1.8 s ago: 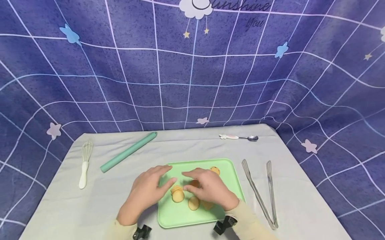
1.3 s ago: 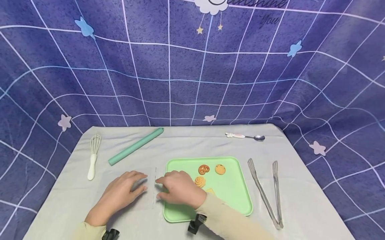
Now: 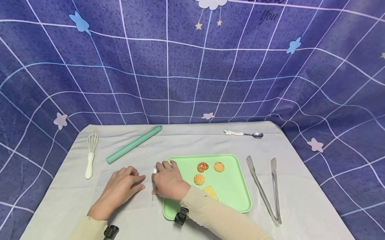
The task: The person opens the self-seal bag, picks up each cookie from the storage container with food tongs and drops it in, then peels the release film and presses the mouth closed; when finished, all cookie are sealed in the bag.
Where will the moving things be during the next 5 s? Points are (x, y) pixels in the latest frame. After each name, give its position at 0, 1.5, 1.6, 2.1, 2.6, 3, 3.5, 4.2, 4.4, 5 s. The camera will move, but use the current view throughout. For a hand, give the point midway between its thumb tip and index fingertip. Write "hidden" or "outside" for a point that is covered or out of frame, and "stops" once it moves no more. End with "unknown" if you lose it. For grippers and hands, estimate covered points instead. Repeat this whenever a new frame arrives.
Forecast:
clear self-seal bag: (124, 188) (130, 184) (130, 184) (131, 185) (134, 184) (134, 185) (138, 184) stops
metal food tongs: (268, 189) (268, 189) (268, 189) (267, 186) (270, 182) (270, 181) (271, 181) (268, 179) (262, 177) (241, 173)
left hand: (141, 182) (139, 177) (140, 177) (141, 178) (142, 178) (140, 177) (146, 179) stops
right hand: (149, 187) (188, 160) (208, 156) (268, 184) (274, 187) (271, 183) (271, 183) (269, 182) (263, 181) (242, 175)

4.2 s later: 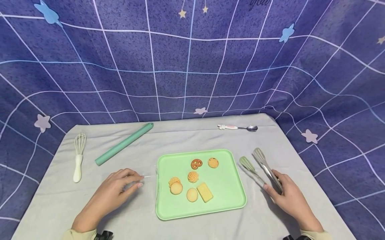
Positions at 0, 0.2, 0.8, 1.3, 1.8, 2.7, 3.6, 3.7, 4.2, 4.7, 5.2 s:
metal food tongs: (262, 175) (256, 173) (235, 171) (231, 169) (229, 168) (174, 183) (150, 186) (150, 186) (148, 187) (178, 177) (217, 166)
round chocolate chip cookie: (213, 163) (213, 163) (213, 163) (212, 163) (209, 163) (155, 185) hidden hidden hidden (133, 198) (133, 198)
right hand: (264, 178) (257, 176) (236, 172) (233, 171) (231, 170) (181, 182) (157, 182) (156, 183) (155, 184) (183, 176) (220, 168)

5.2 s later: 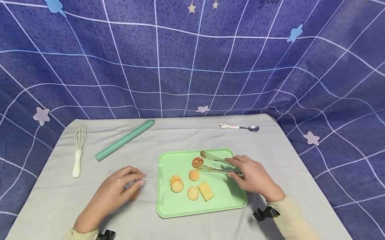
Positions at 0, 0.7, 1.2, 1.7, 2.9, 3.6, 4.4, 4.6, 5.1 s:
metal food tongs: (220, 165) (220, 165) (220, 166) (216, 164) (212, 163) (206, 166) (170, 181) (164, 181) (155, 182)
brown pretzel cookie: (197, 162) (196, 162) (196, 162) (196, 162) (192, 160) (185, 165) (151, 184) (145, 182) hidden
right hand: (222, 167) (221, 167) (222, 168) (218, 166) (212, 164) (208, 168) (176, 179) (170, 178) (162, 179)

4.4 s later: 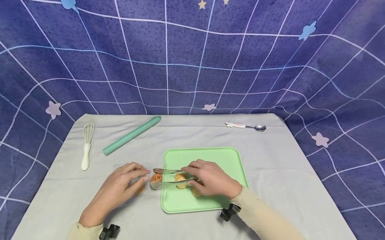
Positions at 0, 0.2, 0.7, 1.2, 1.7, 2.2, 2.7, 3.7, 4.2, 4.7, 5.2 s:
metal food tongs: (176, 178) (170, 177) (161, 178) (156, 180) (161, 178) (218, 172) (223, 170) (226, 165) (221, 165) stops
swirl butter cookie: (199, 173) (199, 173) (199, 173) (199, 173) (199, 173) (199, 173) (200, 170) (201, 163) stops
right hand: (181, 176) (175, 175) (167, 175) (159, 177) (171, 176) (220, 172) (226, 172) (228, 166) (223, 166) stops

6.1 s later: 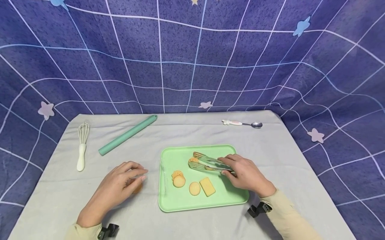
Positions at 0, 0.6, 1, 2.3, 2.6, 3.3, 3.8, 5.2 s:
metal food tongs: (212, 164) (194, 170) (173, 175) (191, 173) (219, 171) (230, 179) (233, 169) (239, 168)
swirl butter cookie: (194, 162) (174, 171) (154, 178) (141, 184) stops
rectangular yellow biscuit: (208, 187) (208, 187) (208, 187) (208, 187) (208, 187) (208, 186) (211, 174) (212, 166)
right hand: (216, 166) (199, 171) (178, 175) (194, 174) (221, 172) (233, 179) (235, 170) (241, 170)

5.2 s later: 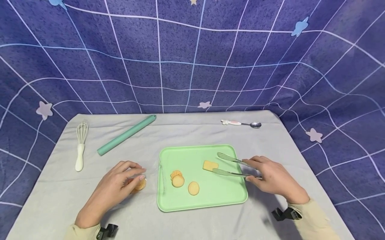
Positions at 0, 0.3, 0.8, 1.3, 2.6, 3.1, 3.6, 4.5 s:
metal food tongs: (238, 168) (233, 167) (230, 168) (220, 167) (165, 175) (170, 177) (200, 184) (218, 181)
rectangular yellow biscuit: (211, 166) (211, 166) (210, 165) (198, 166) (147, 173) (144, 177) stops
right hand: (240, 169) (236, 169) (234, 170) (223, 168) (169, 176) (177, 177) (204, 183) (222, 182)

